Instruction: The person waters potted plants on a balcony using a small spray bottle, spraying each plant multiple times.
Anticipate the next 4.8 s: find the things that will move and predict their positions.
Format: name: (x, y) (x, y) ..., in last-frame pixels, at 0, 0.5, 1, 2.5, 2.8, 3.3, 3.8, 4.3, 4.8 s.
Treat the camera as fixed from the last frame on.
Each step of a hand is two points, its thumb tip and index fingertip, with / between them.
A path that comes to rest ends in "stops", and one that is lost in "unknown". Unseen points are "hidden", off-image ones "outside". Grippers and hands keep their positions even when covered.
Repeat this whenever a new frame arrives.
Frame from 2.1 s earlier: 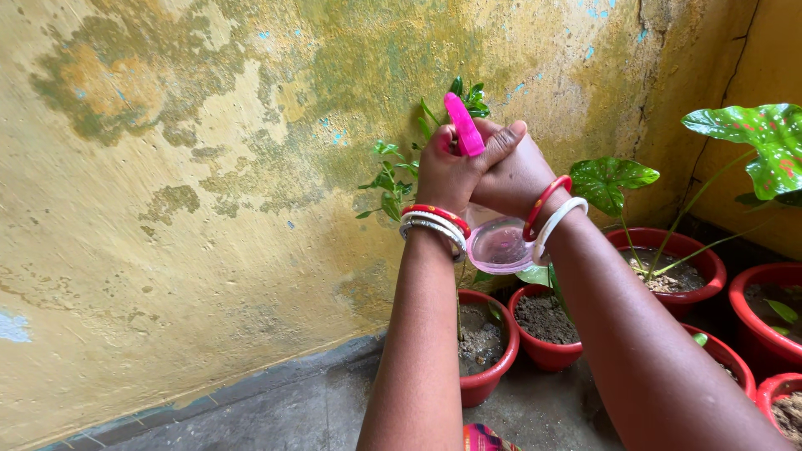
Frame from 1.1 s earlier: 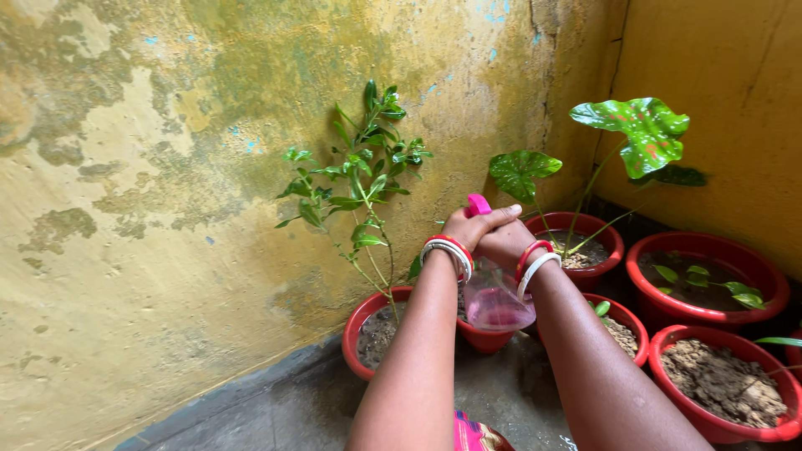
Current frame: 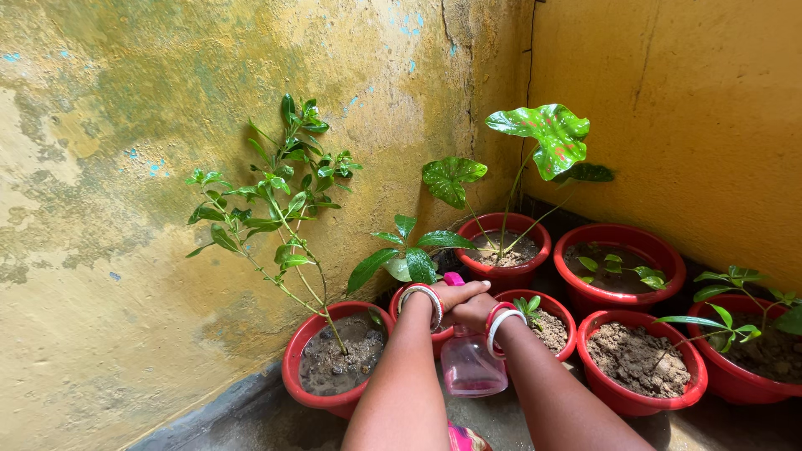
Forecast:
clear spray bottle with pink nozzle: (470, 350) (484, 350) (580, 371) (555, 264) (561, 274) (582, 315) (647, 342) (725, 384) (719, 377)
left hand: (487, 280)/(477, 303) (502, 282)/(489, 307) (595, 309)/(571, 338) (584, 192)/(565, 187) (594, 199)/(572, 198) (610, 249)/(586, 256) (678, 268)/(654, 277) (758, 304)/(706, 306) (760, 297)/(714, 303)
right hand: (437, 318)/(442, 315) (448, 314)/(451, 309) (544, 336)/(542, 324) (535, 208)/(535, 192) (539, 223)/(540, 207) (558, 272)/(563, 278) (618, 294)/(623, 294) (690, 331)/(691, 333) (683, 328)/(684, 327)

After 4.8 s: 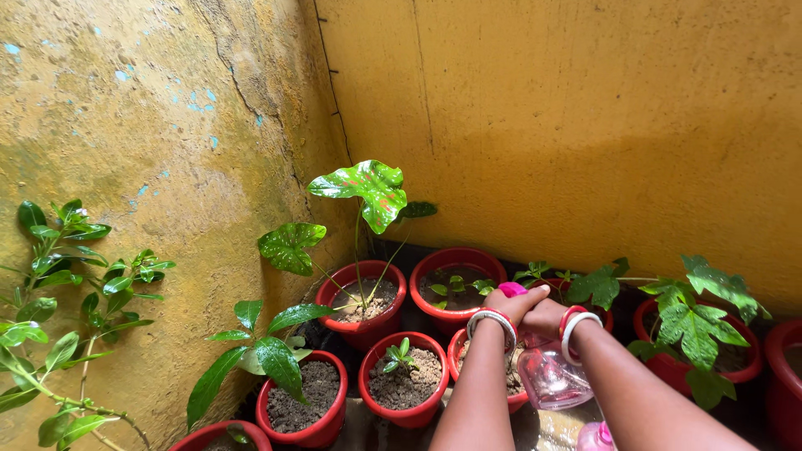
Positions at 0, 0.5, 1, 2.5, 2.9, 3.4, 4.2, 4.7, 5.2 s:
clear spray bottle with pink nozzle: (545, 362) (657, 393) (611, 383) (634, 366) (660, 375) (750, 375) (790, 378) outside (774, 376)
left hand: (545, 289)/(524, 301) (658, 310)/(623, 313) (614, 300)/(584, 317) (639, 296)/(626, 307) (673, 300)/(658, 308) (771, 291)/(736, 299) outside/(781, 297) outside (794, 285)/(768, 300)
right hand: (512, 329)/(513, 327) (589, 331)/(583, 325) (572, 352)/(573, 347) (600, 330)/(600, 332) (628, 334)/(632, 335) (705, 328)/(711, 319) (745, 329)/(746, 319) (769, 331)/(776, 316) (734, 334)/(736, 328)

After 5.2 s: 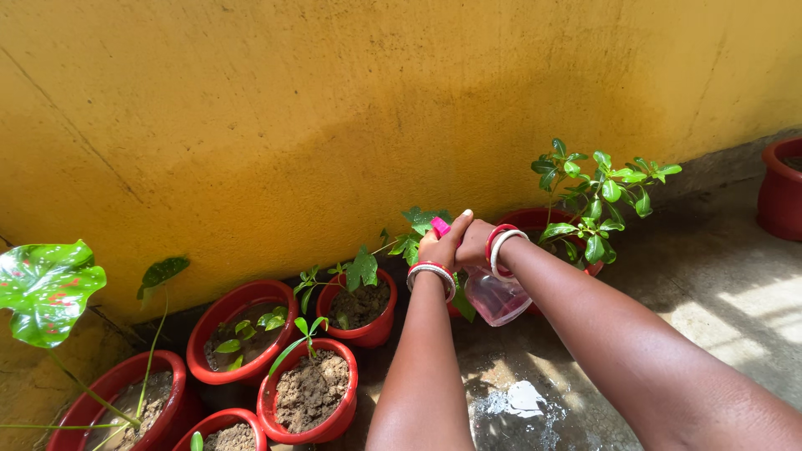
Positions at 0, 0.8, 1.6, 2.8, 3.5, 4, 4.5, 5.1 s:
clear spray bottle with pink nozzle: (486, 287) (500, 297) (446, 299) (454, 297) (456, 299) (459, 297) (459, 298) (461, 304)
left hand: (468, 214)/(464, 230) (482, 226)/(473, 240) (450, 231)/(453, 236) (455, 230)/(459, 236) stops
right hand: (454, 268)/(456, 260) (461, 273)/(465, 262) (415, 271)/(412, 255) (422, 268)/(422, 259) (424, 267)/(427, 263) (427, 267)/(431, 257) (426, 268)/(429, 259) (427, 274)/(430, 262)

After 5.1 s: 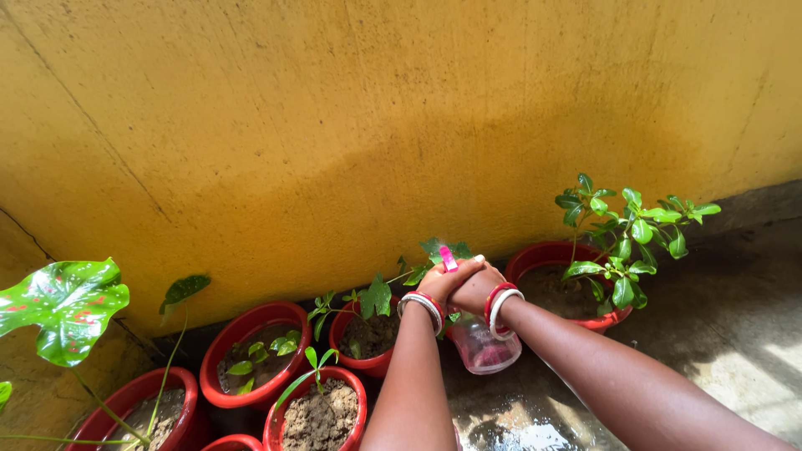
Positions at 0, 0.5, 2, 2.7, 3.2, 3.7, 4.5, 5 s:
clear spray bottle with pink nozzle: (477, 332) (479, 335) (496, 327) (486, 331) (525, 332) (558, 323) (706, 335) (652, 333)
left hand: (478, 258)/(482, 264) (473, 261)/(475, 270) (490, 252)/(481, 269) (483, 255)/(482, 271) (522, 254)/(518, 266) (574, 247)/(565, 258) (734, 243)/(708, 257) (676, 252)/(657, 268)
right hand: (443, 299)/(447, 286) (446, 305)/(448, 304) (455, 297)/(460, 298) (453, 304)/(458, 303) (490, 298)/(493, 296) (531, 288)/(531, 286) (661, 286)/(665, 283) (618, 294)/(618, 291)

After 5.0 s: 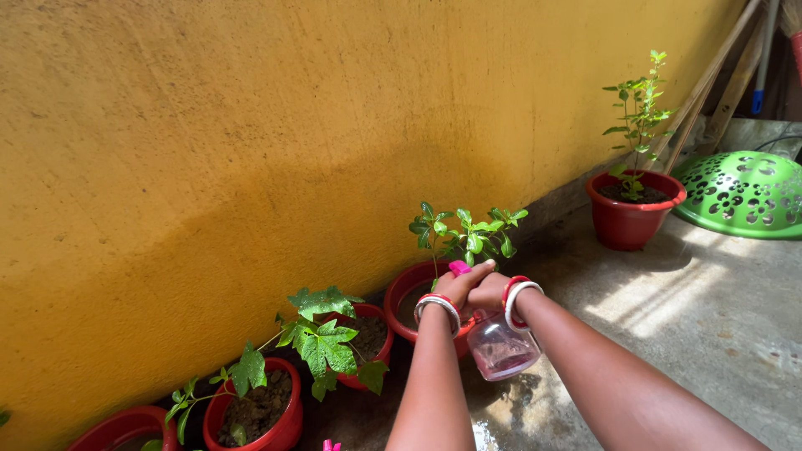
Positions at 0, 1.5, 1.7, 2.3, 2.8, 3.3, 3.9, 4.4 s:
clear spray bottle with pink nozzle: (495, 335) (509, 304) (507, 301) (516, 311) (513, 303) (506, 307) (465, 302) (481, 311)
left hand: (492, 263)/(485, 278) (510, 238)/(496, 247) (511, 235)/(496, 245) (514, 242)/(501, 249) (514, 238)/(500, 243) (508, 240)/(494, 243) (474, 234)/(458, 236) (485, 239)/(469, 241)
right hand: (465, 308)/(465, 305) (472, 279)/(474, 278) (469, 270)/(468, 268) (477, 284)/(480, 281) (477, 278)/(479, 275) (475, 285)/(471, 279) (432, 275)/(431, 263) (453, 271)/(448, 262)

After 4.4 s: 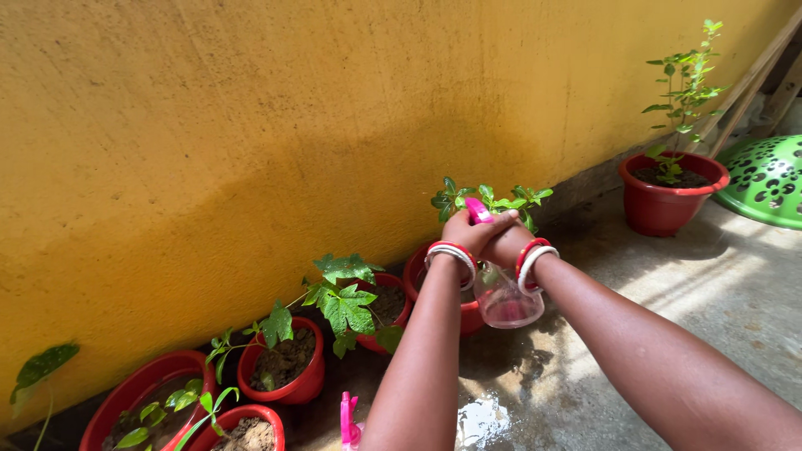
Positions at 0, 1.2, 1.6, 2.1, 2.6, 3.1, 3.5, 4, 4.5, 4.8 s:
clear spray bottle with pink nozzle: (503, 283) (518, 303) (521, 322) (500, 381) (490, 413) (481, 398) stops
left hand: (512, 213)/(496, 214) (539, 245)/(512, 252) (534, 260)/(511, 260) (526, 351)/(479, 324) (508, 383)/(472, 359) (471, 348)/(469, 352) (339, 248)/(371, 243) (326, 257)/(354, 246) (430, 291)/(406, 246) (436, 305)/(414, 259)
right hand: (477, 245)/(473, 236) (488, 263)/(485, 252) (492, 287)/(488, 279) (481, 366)/(481, 339) (486, 375)/(479, 371) (508, 355)/(502, 356) (572, 197)/(535, 195) (565, 214)/(544, 216) (467, 278)/(486, 235) (466, 291)/(484, 246)

